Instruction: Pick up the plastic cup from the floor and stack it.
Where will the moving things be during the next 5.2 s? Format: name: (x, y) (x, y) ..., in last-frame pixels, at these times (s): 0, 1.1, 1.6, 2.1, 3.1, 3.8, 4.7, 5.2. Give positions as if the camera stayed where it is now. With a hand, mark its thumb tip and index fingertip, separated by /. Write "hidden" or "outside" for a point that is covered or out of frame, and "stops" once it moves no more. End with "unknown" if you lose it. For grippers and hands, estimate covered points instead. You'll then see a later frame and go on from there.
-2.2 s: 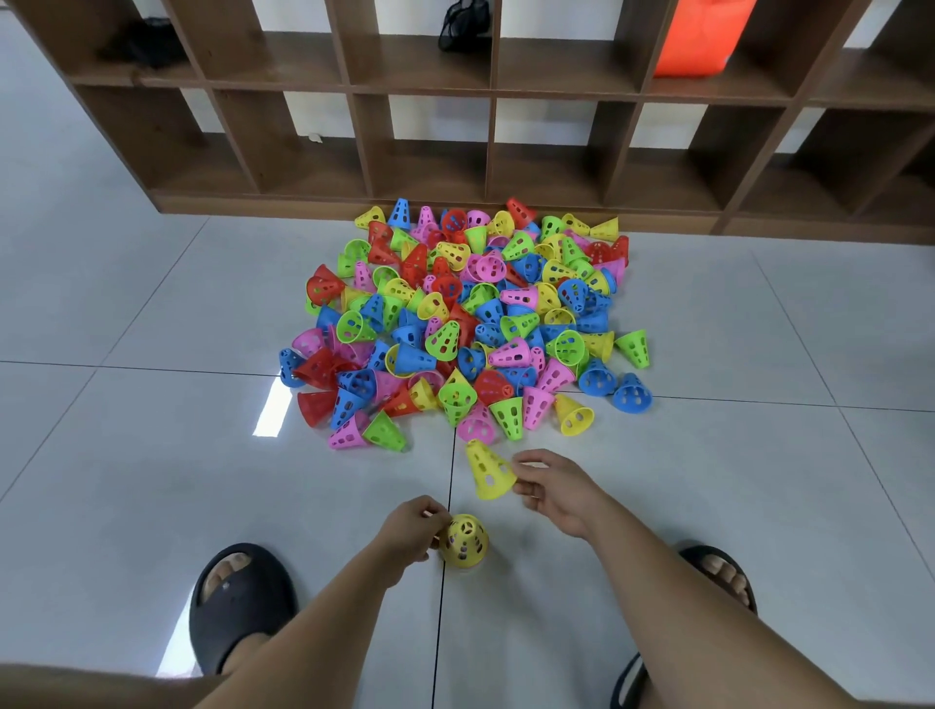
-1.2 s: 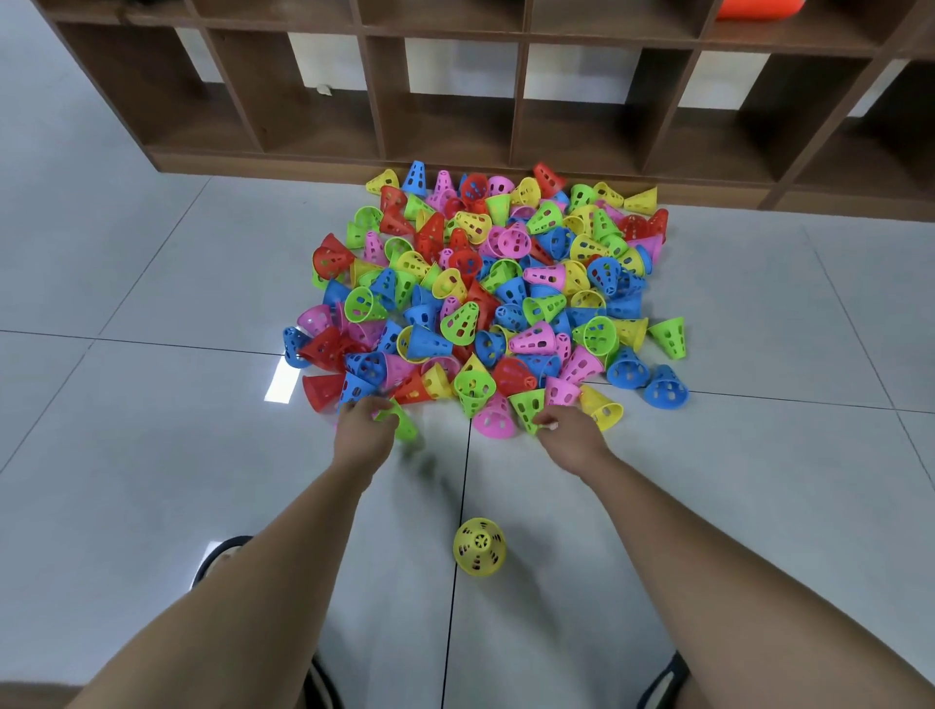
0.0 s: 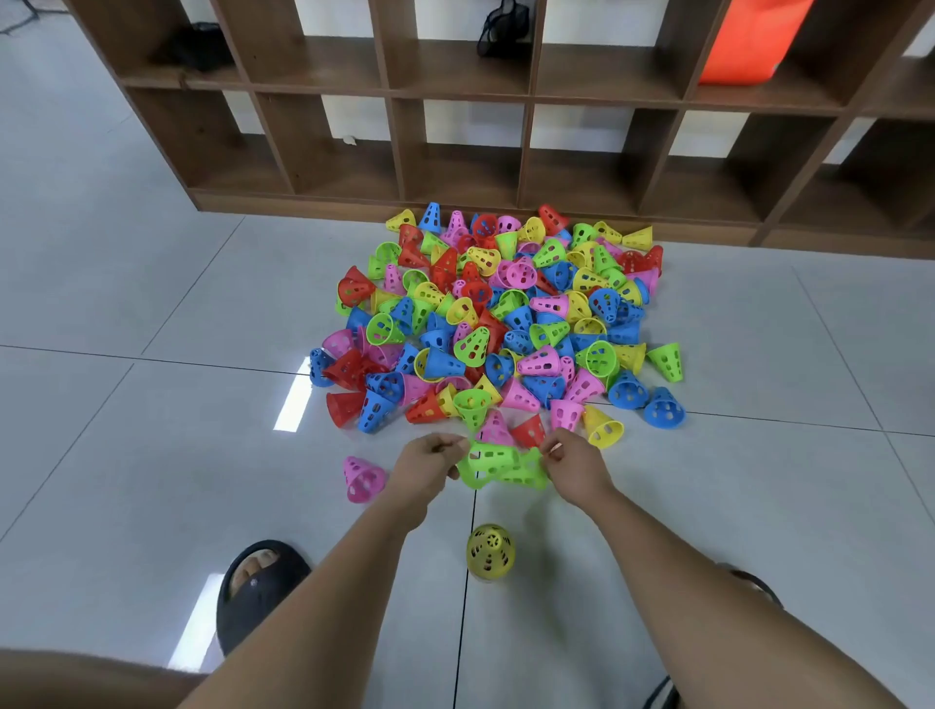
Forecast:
green plastic cup: (527, 469) (491, 552) (491, 552) (491, 552) (491, 552) hidden hidden hidden
pink plastic cup: (362, 478) (362, 478) (299, 458) (310, 456) (491, 508) (478, 571) hidden hidden
red plastic cup: (529, 431) (529, 431) (510, 423) (516, 429) (511, 411) (496, 551) (489, 555) (489, 555)
yellow plastic cup: (600, 427) (600, 427) (600, 427) (600, 427) (600, 427) (600, 427) (595, 422) (585, 444)
green plastic cup: (473, 406) (473, 406) (473, 406) (473, 406) (473, 406) (473, 406) (471, 409) (461, 428)
left hand: (464, 445)/(464, 446) (430, 516)/(429, 522) (316, 463)/(308, 461) (311, 467)/(311, 465) (484, 472)/(486, 479) (476, 528)/(478, 533) (468, 420)/(463, 396) (450, 450)/(452, 435)
right hand: (547, 461)/(542, 458) (524, 515)/(518, 510) (530, 446)/(523, 437) (539, 446)/(523, 443) (535, 403)/(537, 411) (508, 529)/(516, 533) (596, 445)/(595, 419) (607, 439)/(602, 438)

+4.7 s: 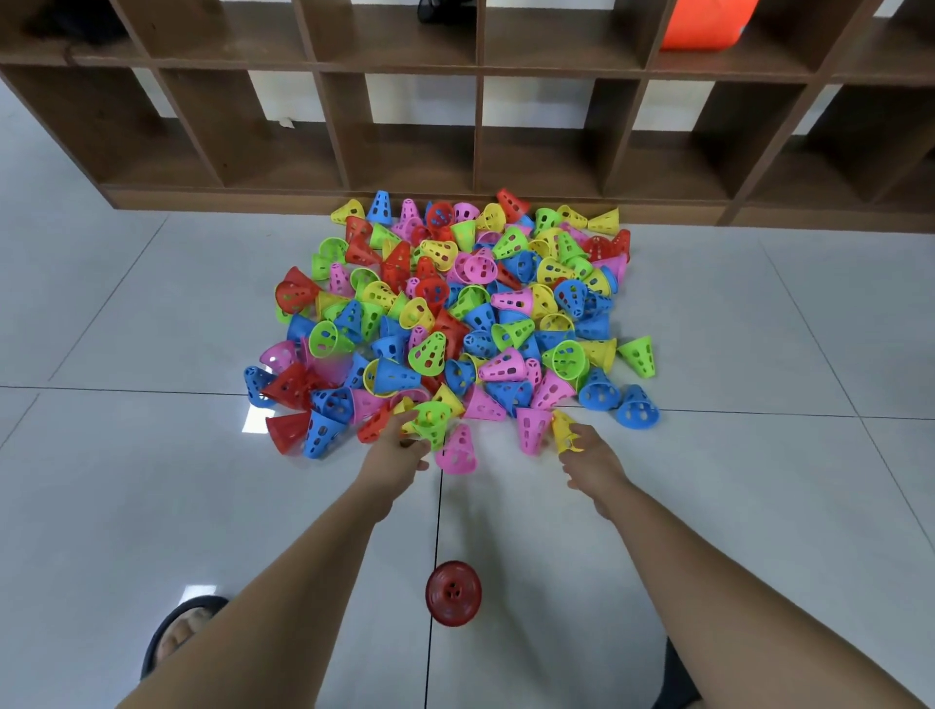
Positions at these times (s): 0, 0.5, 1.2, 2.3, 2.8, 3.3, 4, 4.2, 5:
yellow plastic cup: (564, 431) (554, 457) (454, 558) hidden hidden hidden hidden hidden hidden
green plastic cup: (430, 424) (421, 445) (419, 435) (454, 593) stops
pink plastic cup: (457, 450) (457, 450) (457, 450) (457, 450) (457, 450) (471, 455) (450, 501) (458, 535) (452, 587)
pink plastic cup: (532, 428) (532, 428) (532, 428) (532, 428) (527, 429) (513, 440) (507, 455) (486, 490) (469, 578)
left hand: (424, 442)/(418, 414) (405, 475)/(408, 457) (393, 443)/(392, 468) (453, 559)/(429, 579) (464, 481)/(457, 478) (482, 465)/(474, 451) (427, 486)/(442, 484) (439, 514)/(455, 518) (437, 559)/(458, 560)
right hand: (566, 458)/(564, 427) (577, 452)/(571, 451) (473, 536)/(469, 528) (528, 476)/(520, 464) (541, 439)/(531, 426) (537, 467)/(526, 461) (537, 460)/(528, 453) (510, 497)/(490, 483) (499, 558)/(475, 551)

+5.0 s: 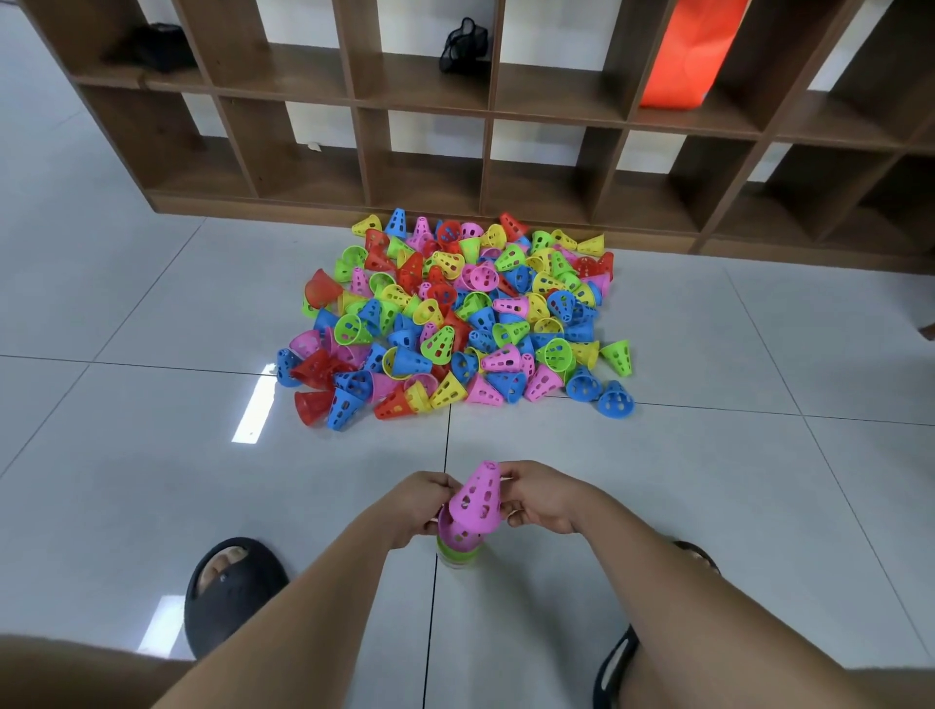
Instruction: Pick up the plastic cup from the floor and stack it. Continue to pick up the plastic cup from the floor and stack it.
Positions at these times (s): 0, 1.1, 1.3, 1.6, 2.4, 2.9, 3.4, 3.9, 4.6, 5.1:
pink plastic cup: (478, 498) (467, 523) (481, 499) (554, 466) (692, 424) (695, 425) (695, 425) (695, 425) hidden hidden
left hand: (447, 502)/(464, 504) (452, 501)/(468, 520) (466, 471)/(476, 495) (535, 440)/(537, 465) (680, 424)/(669, 433) (608, 409)/(606, 416) (434, 344)/(435, 349) (239, 365)/(250, 371) (309, 383)/(307, 380) (307, 384)/(295, 378)
right hand: (498, 499)/(479, 495) (481, 502)/(459, 527) (494, 480)/(472, 500) (564, 449)/(543, 464) (703, 440)/(687, 445) (624, 420)/(617, 423) (515, 342)/(510, 347) (395, 316)/(397, 318) (386, 371)/(384, 374) (357, 401)/(344, 398)

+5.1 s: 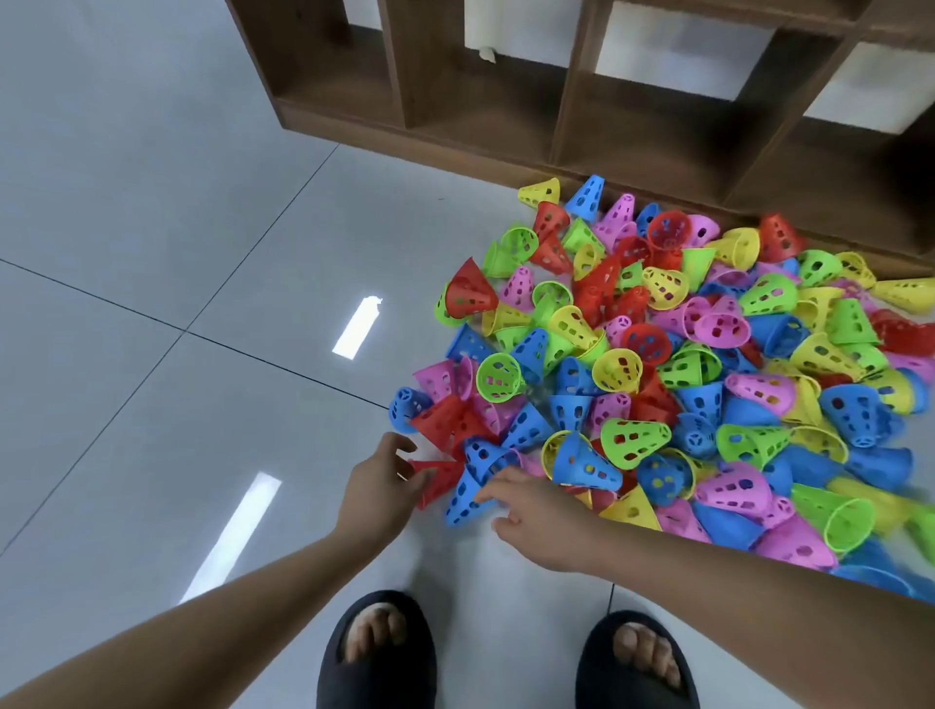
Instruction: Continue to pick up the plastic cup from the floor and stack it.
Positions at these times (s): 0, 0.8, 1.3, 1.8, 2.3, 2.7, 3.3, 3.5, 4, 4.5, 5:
red plastic cup: (435, 479) (455, 534) hidden hidden hidden hidden hidden hidden hidden hidden hidden
blue plastic cup: (469, 498) (477, 568) (471, 567) (480, 558) (480, 558) (480, 558) hidden hidden hidden hidden hidden
blue plastic cup: (584, 465) (584, 465) (584, 465) (584, 465) (570, 459) (575, 452) (494, 564) (484, 570) (486, 558) (486, 558) hidden
blue plastic cup: (491, 460) (491, 460) (491, 460) (491, 460) (486, 473) (491, 477) (483, 458) (481, 458) (474, 464) (499, 510) (485, 561)
yellow plastic cup: (555, 455) (555, 455) (555, 455) (555, 455) (555, 455) (555, 455) (555, 455) (555, 455) (555, 455) (575, 445) (539, 496)
left hand: (430, 465)/(415, 449) (437, 525)/(446, 535) (449, 549)/(454, 544) (443, 515)/(449, 518) (485, 495)/(469, 466) (474, 493)/(496, 470) (451, 481)/(478, 474) (455, 485)/(483, 461) (449, 486)/(456, 465) (468, 491)/(461, 524) (463, 530)/(443, 565)
right hand: (498, 519)/(478, 499) (507, 555)/(500, 553) (505, 555)/(502, 565) (522, 571)/(512, 561) (573, 488)/(559, 459) (599, 476)/(598, 469) (532, 551)/(530, 571) (521, 561)/(517, 583) (569, 514)/(560, 509) (577, 493)/(557, 468) (574, 493)/(573, 479)

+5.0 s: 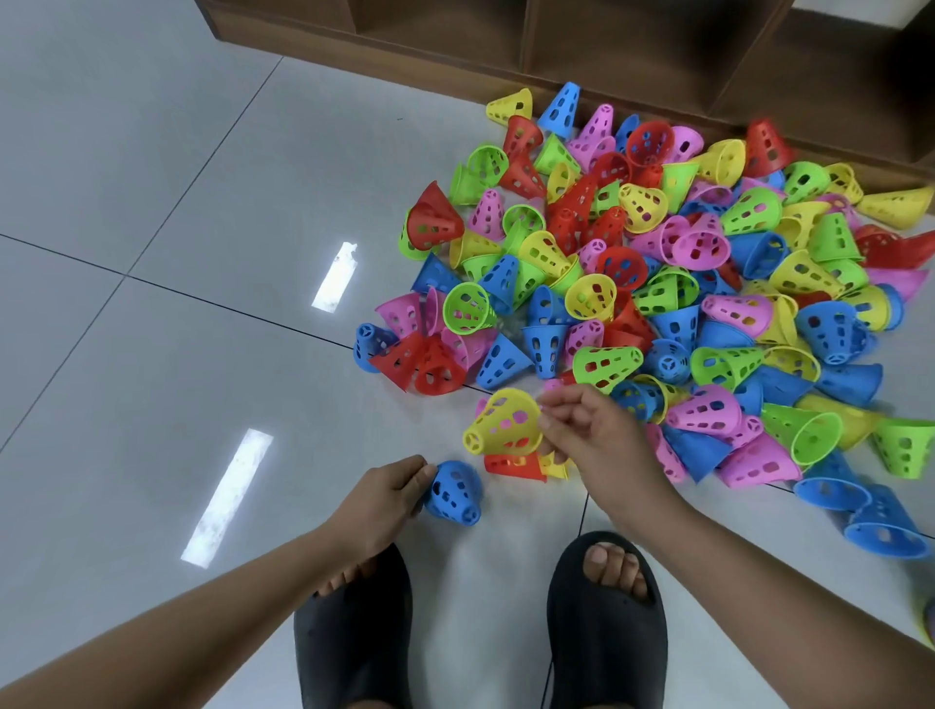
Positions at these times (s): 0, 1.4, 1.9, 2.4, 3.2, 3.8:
yellow plastic cup: (504, 424) (456, 658) stops
yellow plastic cup: (554, 463) (556, 448) (537, 421) (484, 478) (454, 490) (454, 490)
red plastic cup: (400, 361) (400, 359) (441, 431) (439, 487) hidden hidden
blue plastic cup: (374, 348) (374, 348) (374, 348) (374, 348) (377, 348) (378, 391)
left hand: (433, 465)/(413, 499) (399, 394)/(402, 376) (408, 424)/(406, 408) (425, 460)/(441, 461) (383, 374)/(381, 359) (376, 397)/(383, 369)
right hand: (542, 420)/(541, 406) (569, 449)/(565, 445) (575, 422)/(573, 408) (517, 476)/(505, 469) (529, 474)/(520, 462) (539, 469)/(536, 463)

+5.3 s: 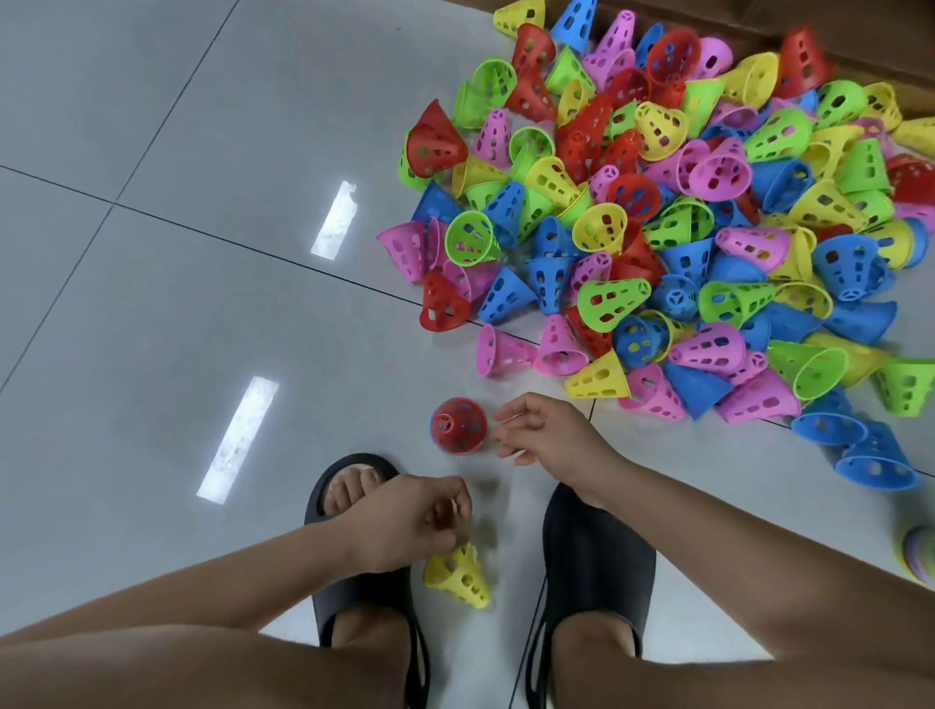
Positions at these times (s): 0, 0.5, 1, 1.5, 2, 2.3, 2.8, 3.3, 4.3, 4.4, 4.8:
yellow plastic cup: (457, 575) (475, 576) (475, 412) (461, 413) (462, 411) (462, 411) (462, 411) hidden hidden hidden hidden
pink plastic cup: (503, 352) (503, 352) (499, 348) (511, 357) (485, 362) (469, 403) (471, 428) (471, 428) hidden hidden hidden
red plastic cup: (443, 303) (443, 303) (443, 303) (443, 303) (443, 303) (442, 303) (434, 318) (479, 379) (483, 431) (474, 424) hidden
yellow plastic cup: (599, 379) (599, 379) (599, 379) (599, 379) (599, 379) (599, 379) (599, 379) (587, 371) (530, 404) (512, 422) (510, 421)
left hand: (454, 535)/(462, 520) (464, 555)/(475, 543) (446, 398)/(457, 388) (428, 415)/(449, 396) (434, 380)/(440, 363) (438, 333)/(436, 290) (422, 332)/(428, 303) (450, 362)/(453, 364) (461, 412)/(459, 418) (472, 411)/(470, 416) (474, 368)/(479, 361)
right hand: (501, 433)/(499, 421) (532, 405)/(513, 381) (541, 399)/(500, 362) (562, 403)/(535, 384) (510, 368)/(525, 368) (508, 396)/(512, 411) (518, 428)/(515, 436) (583, 380)/(583, 378) (561, 394)/(562, 409) (546, 409)/(547, 424) (564, 411)/(559, 414)

